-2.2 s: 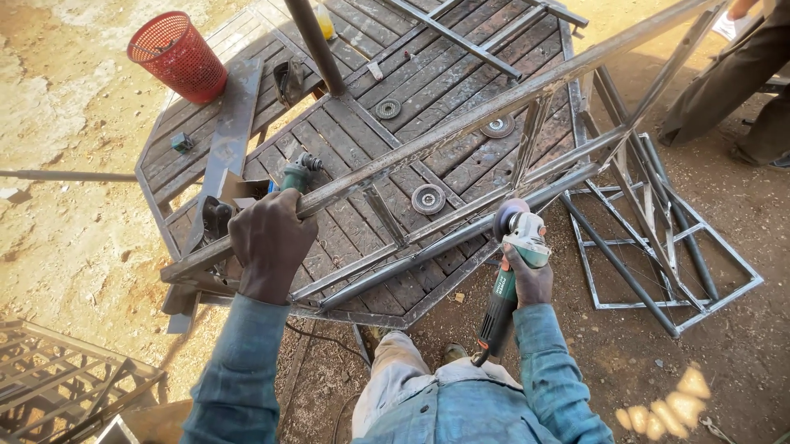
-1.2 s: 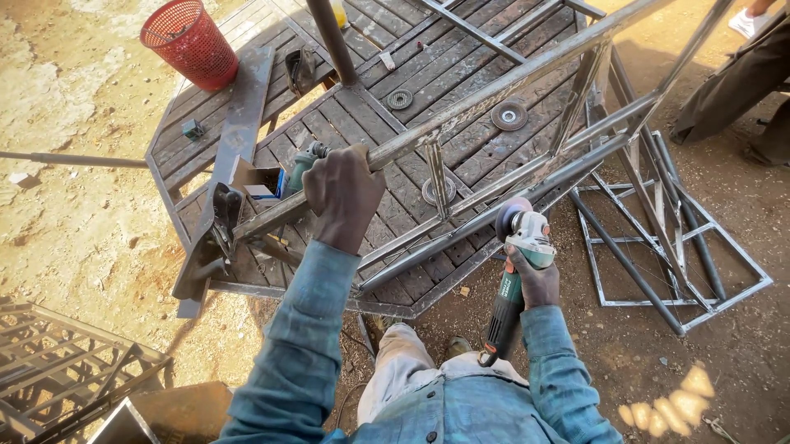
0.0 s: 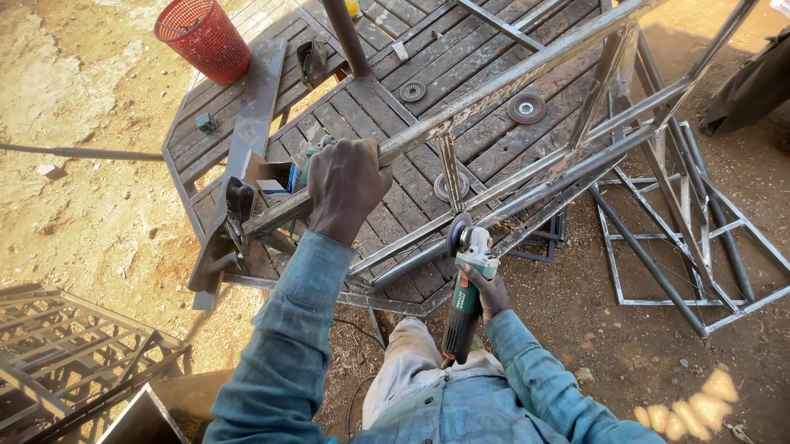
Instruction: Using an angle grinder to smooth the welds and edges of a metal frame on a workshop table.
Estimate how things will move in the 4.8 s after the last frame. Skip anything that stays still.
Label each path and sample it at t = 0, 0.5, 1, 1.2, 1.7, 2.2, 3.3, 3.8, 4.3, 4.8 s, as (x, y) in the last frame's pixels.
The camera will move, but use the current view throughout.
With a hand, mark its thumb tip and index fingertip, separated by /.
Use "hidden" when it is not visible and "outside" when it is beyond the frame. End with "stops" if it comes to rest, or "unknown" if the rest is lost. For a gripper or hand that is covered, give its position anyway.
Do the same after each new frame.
green and silver angle grinder: (468, 281) (476, 275) (472, 281) (477, 276) (472, 277) (475, 276) (475, 279) (494, 264) (491, 266) (501, 257)
long welded metal frame: (512, 183) (515, 184) (516, 182) (517, 181) (518, 178) (519, 176) (520, 176) (524, 177) stops
right hand: (458, 265)/(462, 264) (478, 253)/(473, 258) (468, 262)/(466, 267) (477, 253)/(472, 260) (464, 260)/(465, 264) (464, 259)/(468, 262) (461, 260)/(466, 260) (491, 239)/(490, 245) (485, 244)/(485, 249) (500, 232)/(499, 239)

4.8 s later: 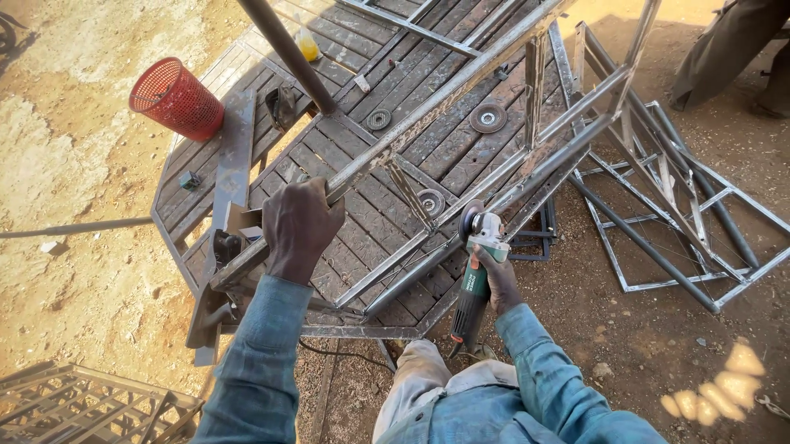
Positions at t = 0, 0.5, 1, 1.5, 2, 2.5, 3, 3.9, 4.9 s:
green and silver angle grinder: (478, 269) (472, 276) (482, 266) (503, 239) (490, 251) (510, 238) (498, 252) (520, 224) (481, 290)
left hand: (345, 196)/(323, 204) (341, 193)/(321, 203) (342, 197)/(321, 204) (346, 198)/(322, 205) (345, 195)/(321, 204) (345, 197)/(323, 204) (348, 198)/(322, 204) (348, 196)/(324, 204) (355, 179)/(345, 186)
right hand: (471, 244)/(474, 250) (459, 255)/(463, 260) (476, 242)/(476, 250) (505, 209)/(502, 219) (492, 227)/(484, 238) (511, 209)/(506, 220) (490, 225)/(492, 235) (520, 196)/(518, 209) (460, 266)/(470, 269)

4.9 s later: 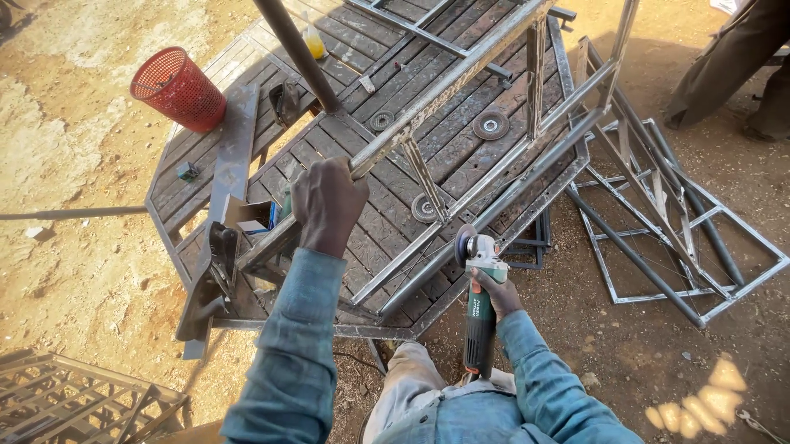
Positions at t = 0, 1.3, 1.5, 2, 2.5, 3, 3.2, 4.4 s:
green and silver angle grinder: (480, 294) (453, 305) (444, 311) (431, 322) (429, 323) (426, 327) (430, 322) (450, 305)
left hand: (363, 178)/(352, 184) (347, 197)/(327, 199) (344, 198)/(327, 196) (351, 196)/(335, 201) (354, 194)/(333, 207) (351, 194)/(330, 205) (349, 192)/(332, 204) (354, 196)/(332, 208)
right hand: (461, 270)/(470, 272) (430, 293)/(440, 287) (422, 307)/(433, 297) (409, 331)/(420, 317) (409, 335)/(419, 317) (407, 346)/(415, 320) (412, 340)/(419, 316) (432, 304)/(439, 297)

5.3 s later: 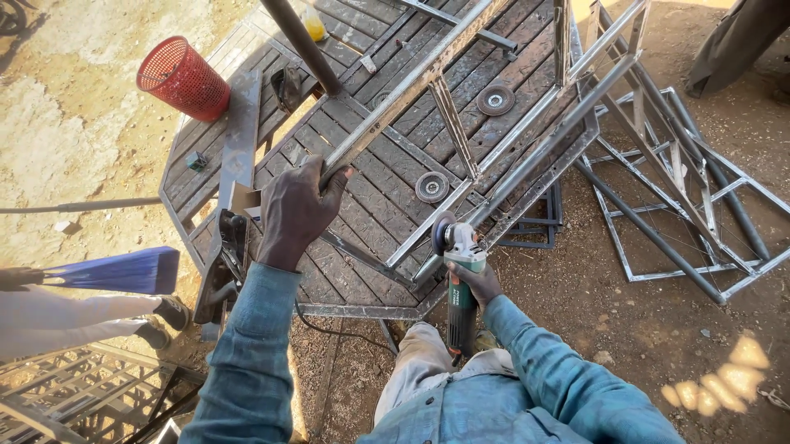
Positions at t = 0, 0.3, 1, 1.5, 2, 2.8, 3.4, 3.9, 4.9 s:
green and silver angle grinder: (463, 274) (478, 254) (465, 267) (478, 250) (456, 277) (470, 265) (466, 274) (489, 242) (410, 288)
long welded metal frame: (496, 152) (500, 151) (498, 146) (497, 146) (493, 151) (491, 152) (492, 151) (490, 150) (473, 158)
left hand: (347, 174)/(326, 186) (348, 174)/(326, 187) (342, 173)/(322, 185) (349, 176)/(328, 185) (348, 172)/(327, 186) (347, 170)/(327, 185) (348, 171)/(327, 185) (347, 171)/(329, 182) (333, 149)/(335, 147)
right hand: (441, 264)/(449, 261) (456, 239)/(462, 237) (440, 260)/(449, 256) (455, 238)/(464, 236) (438, 273)/(445, 269) (447, 256)/(455, 253) (445, 265)/(453, 261) (468, 224)/(479, 223) (403, 319)/(426, 288)

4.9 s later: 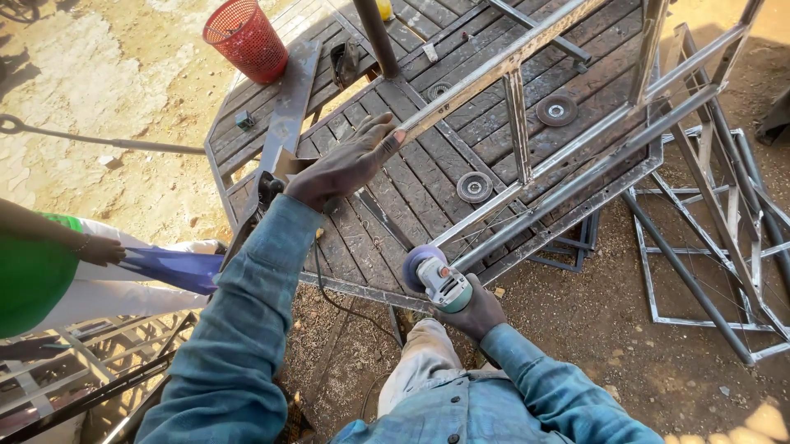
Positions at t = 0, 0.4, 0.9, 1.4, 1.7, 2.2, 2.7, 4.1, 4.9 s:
green and silver angle grinder: (439, 284) (425, 279) (411, 260) (395, 243) (394, 242) (390, 239) (404, 245) (417, 265) (429, 284)
left hand: (409, 131)/(403, 130) (417, 136)/(405, 125) (414, 140)/(394, 123) (418, 144)/(391, 123) (417, 143)/(388, 123) (417, 144)/(393, 127) (416, 139)/(403, 126) (418, 140)/(412, 121) (427, 148)/(422, 130)
right hand: (428, 313)/(456, 287) (425, 311)/(448, 282) (410, 298)/(439, 261) (393, 285)/(425, 244) (393, 287)/(425, 247) (387, 282)/(421, 240) (394, 283)/(424, 238) (402, 304)/(430, 264) (422, 318)/(450, 282)

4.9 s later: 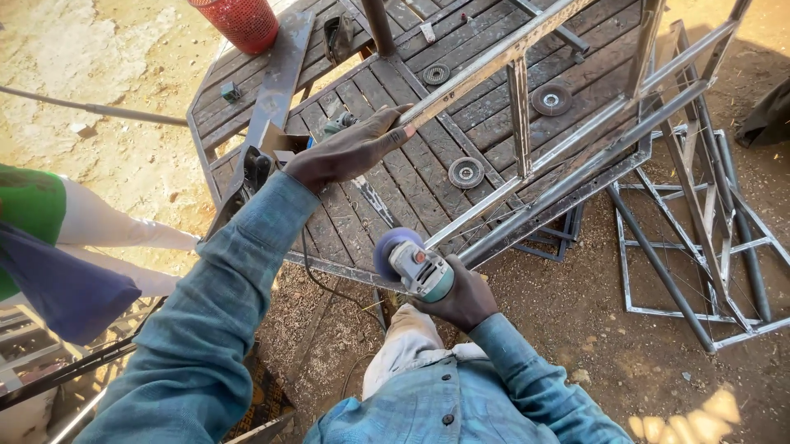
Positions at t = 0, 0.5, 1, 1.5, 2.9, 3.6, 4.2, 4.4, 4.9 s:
green and silver angle grinder: (417, 268) (426, 268) (413, 272) (451, 283) (494, 252) (492, 237) (487, 216) (483, 212) (487, 205)
long welded metal frame: (547, 159) (546, 156) (544, 158) (546, 157) (616, 113) (665, 149) (678, 148) (669, 148) (664, 145)
left hand: (425, 127)/(418, 109) (420, 133)/(415, 107) (420, 134)/(415, 109) (399, 154)/(401, 132) (491, 167)/(470, 147) (494, 139)/(484, 113) (511, 162)/(479, 113) (511, 163)/(470, 116) (515, 163)/(464, 116)
right hand: (408, 301)/(437, 266) (414, 301)/(444, 267) (403, 305)/(432, 268) (443, 315)/(473, 287) (494, 286)/(512, 253) (501, 275)/(487, 226) (489, 254)/(469, 222) (484, 245)/(472, 223) (482, 231)/(471, 214)

